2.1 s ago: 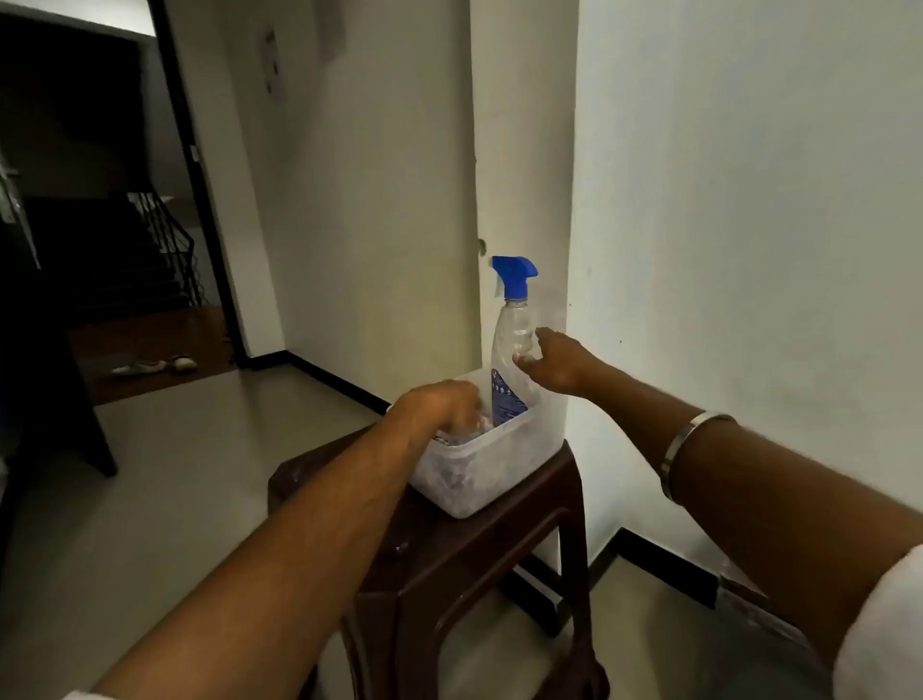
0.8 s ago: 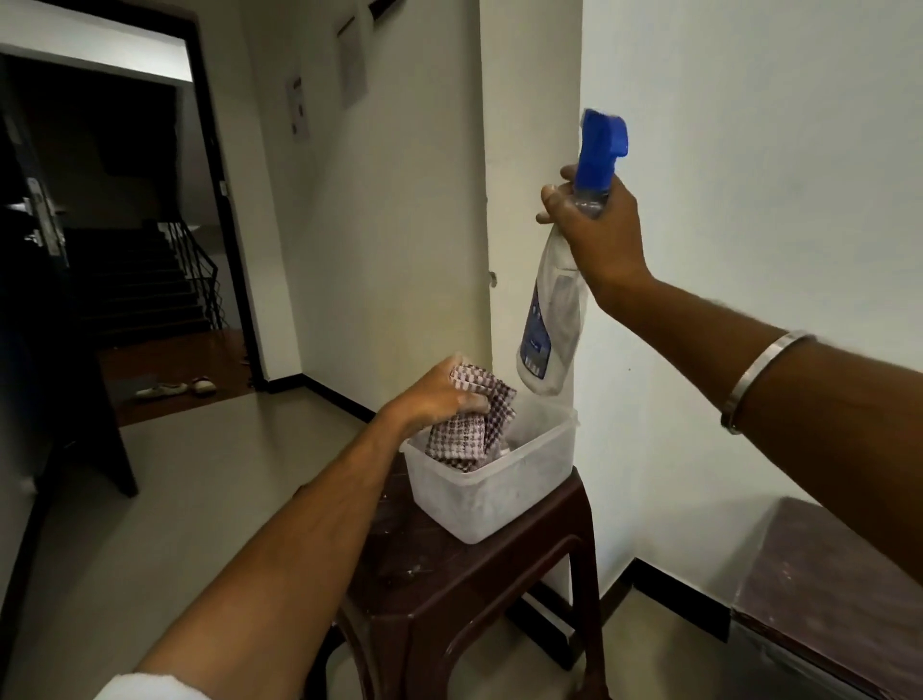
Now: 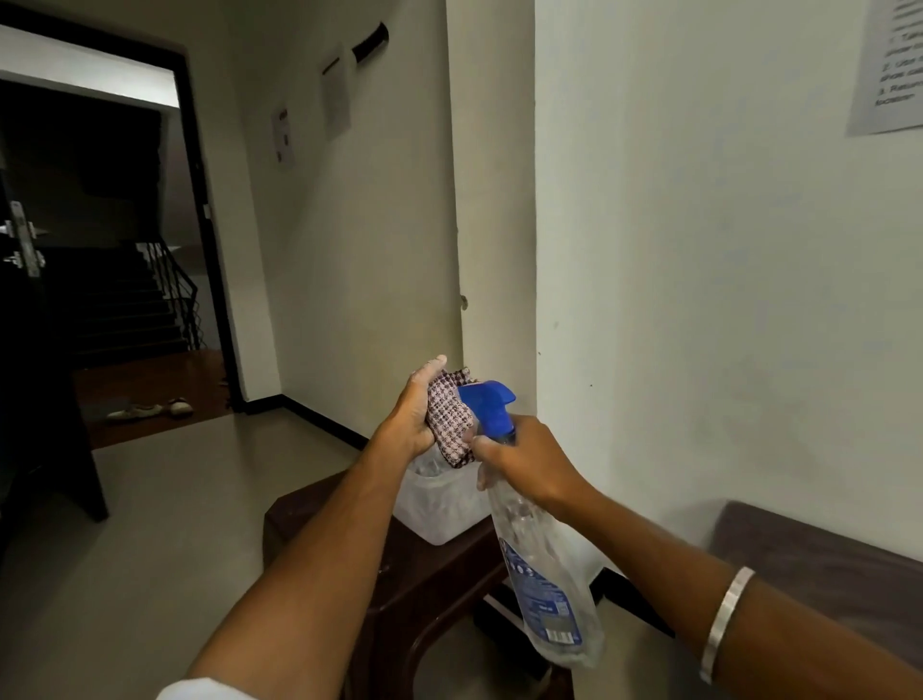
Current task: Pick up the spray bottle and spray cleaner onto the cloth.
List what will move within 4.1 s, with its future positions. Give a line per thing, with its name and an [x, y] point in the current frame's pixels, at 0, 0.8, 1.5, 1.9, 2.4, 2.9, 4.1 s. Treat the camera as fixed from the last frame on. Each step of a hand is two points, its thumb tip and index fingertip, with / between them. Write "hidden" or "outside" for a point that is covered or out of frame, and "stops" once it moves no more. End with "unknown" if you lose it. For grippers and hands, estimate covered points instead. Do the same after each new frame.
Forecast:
clear spray bottle with blue trigger: [531, 537] [551, 520] [568, 545] [567, 549] [568, 559] [583, 550] [580, 524]
maroon and white checkered cloth: [451, 417] [464, 417] [467, 419] [471, 420] [466, 407] stops
left hand: [452, 360]/[466, 377] [473, 370]/[476, 378] [462, 378]/[467, 380] [463, 399]/[468, 393] [467, 384]/[456, 374] stops
right hand: [470, 438]/[475, 451] [498, 424]/[506, 436] [506, 442]/[515, 450] [499, 446]/[508, 455] [497, 463]/[509, 472] [524, 445]/[532, 454] [523, 429]/[531, 440]

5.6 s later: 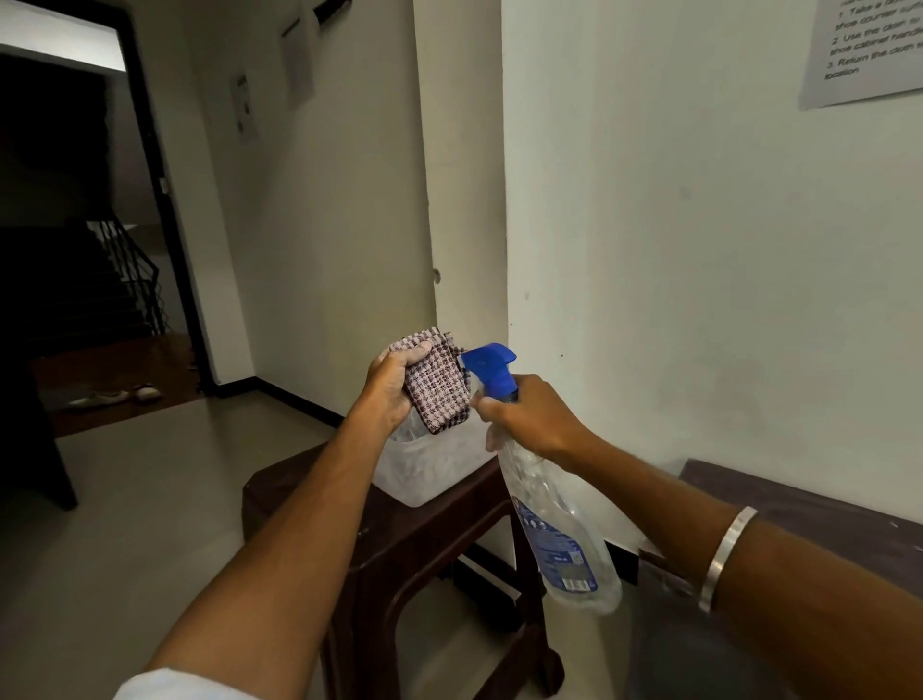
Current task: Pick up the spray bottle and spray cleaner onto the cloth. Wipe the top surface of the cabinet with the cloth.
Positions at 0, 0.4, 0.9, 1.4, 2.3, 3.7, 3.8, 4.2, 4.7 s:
clear spray bottle with blue trigger: [541, 488] [471, 433] [430, 400] [426, 360] [404, 320] [437, 334] stops
maroon and white checkered cloth: [436, 380] [429, 378] [417, 371] [412, 371] [398, 385] [406, 364] [417, 363] [505, 375] [684, 419]
left hand: [431, 359]/[427, 349] [424, 354]/[420, 345] [408, 343]/[415, 338] [402, 343]/[413, 340] [397, 354]/[389, 351] [396, 331]/[392, 323] [409, 330]/[407, 319] [496, 341]/[500, 325] [681, 369]/[654, 383]
right hand: [474, 400]/[482, 410] [456, 370]/[469, 377] [436, 371]/[448, 377] [443, 343]/[452, 346] [423, 276]/[442, 275] [453, 355]/[466, 338] [450, 351]/[455, 340] [499, 369]/[512, 350] [687, 417]/[707, 382]

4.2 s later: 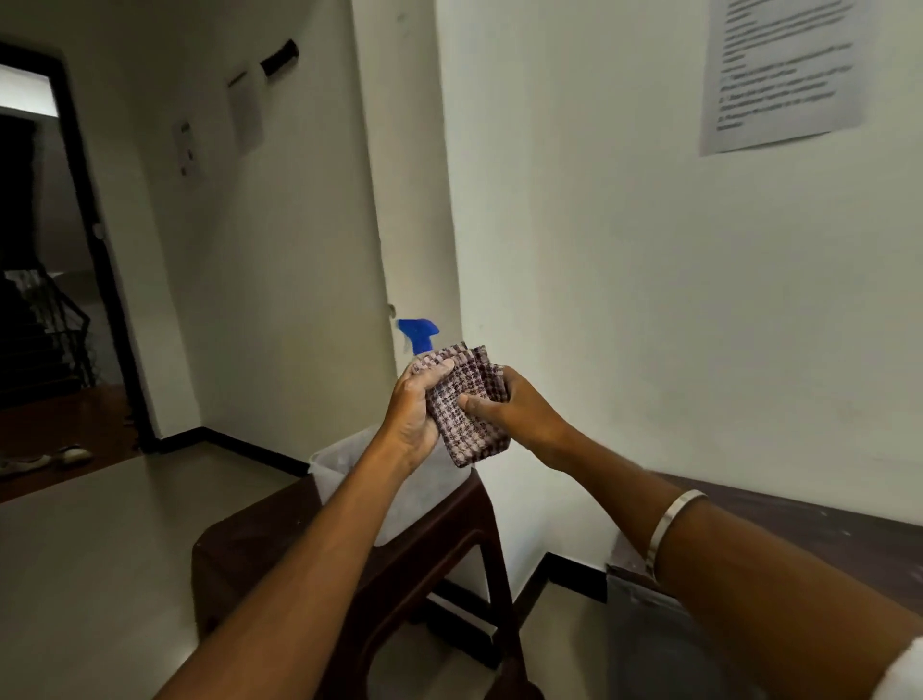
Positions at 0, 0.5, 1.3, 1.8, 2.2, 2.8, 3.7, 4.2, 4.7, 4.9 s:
maroon and white checkered cloth: [464, 403] [632, 432] [917, 512] outside outside outside outside outside outside outside
left hand: [453, 371]/[456, 355] [624, 385]/[603, 401] [891, 509]/[846, 490] outside outside outside outside outside outside outside
right hand: [457, 398]/[469, 378] [634, 429]/[648, 396] [910, 522]/outside outside outside outside outside outside outside outside

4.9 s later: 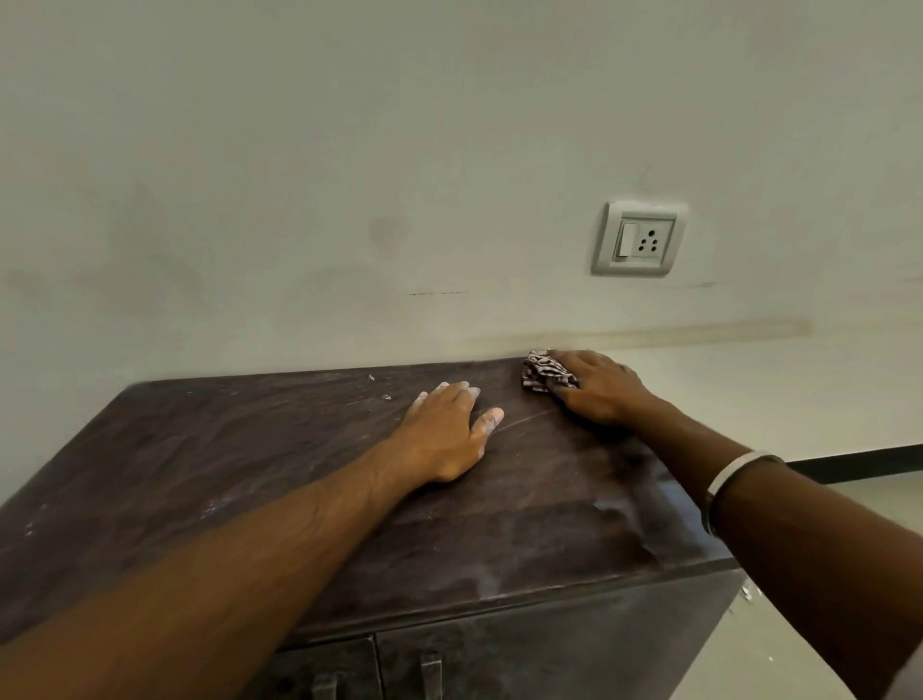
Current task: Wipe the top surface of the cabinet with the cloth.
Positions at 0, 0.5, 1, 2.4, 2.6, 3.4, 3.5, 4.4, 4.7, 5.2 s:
maroon and white checkered cloth: [547, 372] [560, 382] [575, 393] [613, 443] [601, 454] [632, 488] [625, 485] [646, 527] [583, 529] [648, 475]
left hand: [497, 411]/[474, 386] [496, 412]/[473, 385] [503, 421]/[479, 392] [514, 449]/[482, 411] [513, 456]/[481, 419] [523, 483]/[489, 436] [524, 485]/[491, 438] [492, 505]/[459, 454] [485, 507]/[451, 458] [480, 498]/[450, 448]
right hand: [550, 379]/[549, 348] [563, 392]/[562, 357] [580, 402]/[578, 364] [621, 462]/[613, 407] [608, 472]/[597, 414] [644, 508]/[629, 440] [634, 506]/[623, 437] [660, 552]/[647, 474] [595, 560]/[583, 479] [661, 499]/[652, 438]

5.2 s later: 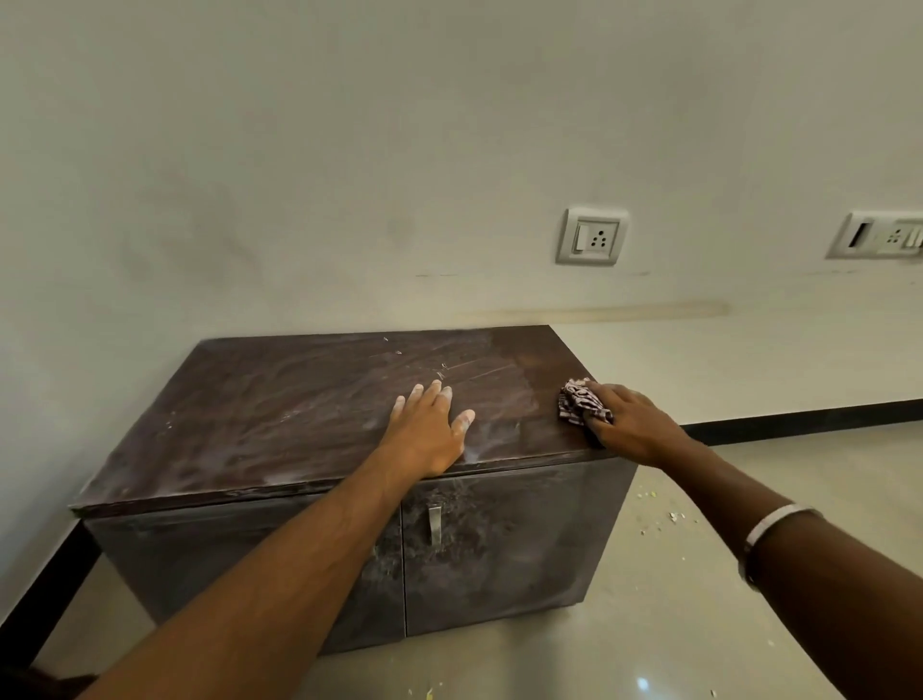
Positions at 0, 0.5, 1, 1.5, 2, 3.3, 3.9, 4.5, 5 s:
maroon and white checkered cloth: [581, 403] [563, 396] [527, 424] [500, 429] [496, 414] [508, 388] [500, 375] [489, 367] [487, 361]
left hand: [467, 410]/[447, 383] [467, 408]/[445, 381] [449, 417]/[430, 391] [430, 406]/[414, 379] [425, 405]/[409, 380] [435, 381]/[422, 360] [437, 371]/[425, 351] [437, 365]/[424, 345] [436, 363]/[423, 343]
right hand: [587, 416]/[586, 379] [565, 410]/[567, 374] [532, 439]/[532, 394] [507, 447]/[503, 401] [508, 425]/[493, 384] [516, 399]/[508, 366] [507, 386]/[500, 354] [494, 375]/[487, 344] [492, 370]/[485, 340]

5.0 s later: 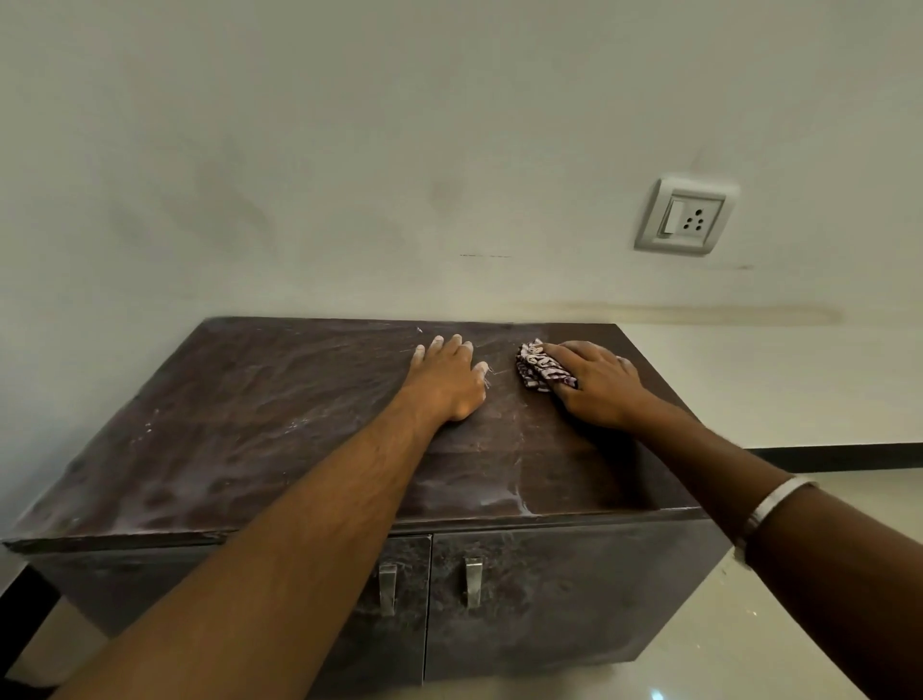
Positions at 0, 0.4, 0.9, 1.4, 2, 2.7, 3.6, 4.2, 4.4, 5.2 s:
maroon and white checkered cloth: [544, 367] [548, 369] [545, 362] [540, 352] [535, 340] [507, 332] [494, 327] [469, 327] [471, 343] [480, 353]
left hand: [480, 366]/[465, 339] [480, 360]/[464, 336] [483, 358]/[469, 332] [480, 355]/[465, 328] [483, 352]/[468, 328] [483, 348]/[467, 325] [466, 346]/[449, 322] [448, 347]/[432, 325] [438, 353]/[425, 329] [415, 359]/[401, 330]
right hand: [549, 379]/[541, 340] [558, 382]/[548, 343] [553, 374]/[545, 336] [549, 365]/[545, 328] [544, 350]/[542, 319] [517, 347]/[510, 314] [506, 342]/[500, 308] [480, 344]/[474, 311] [489, 356]/[477, 322] [498, 370]/[483, 331]

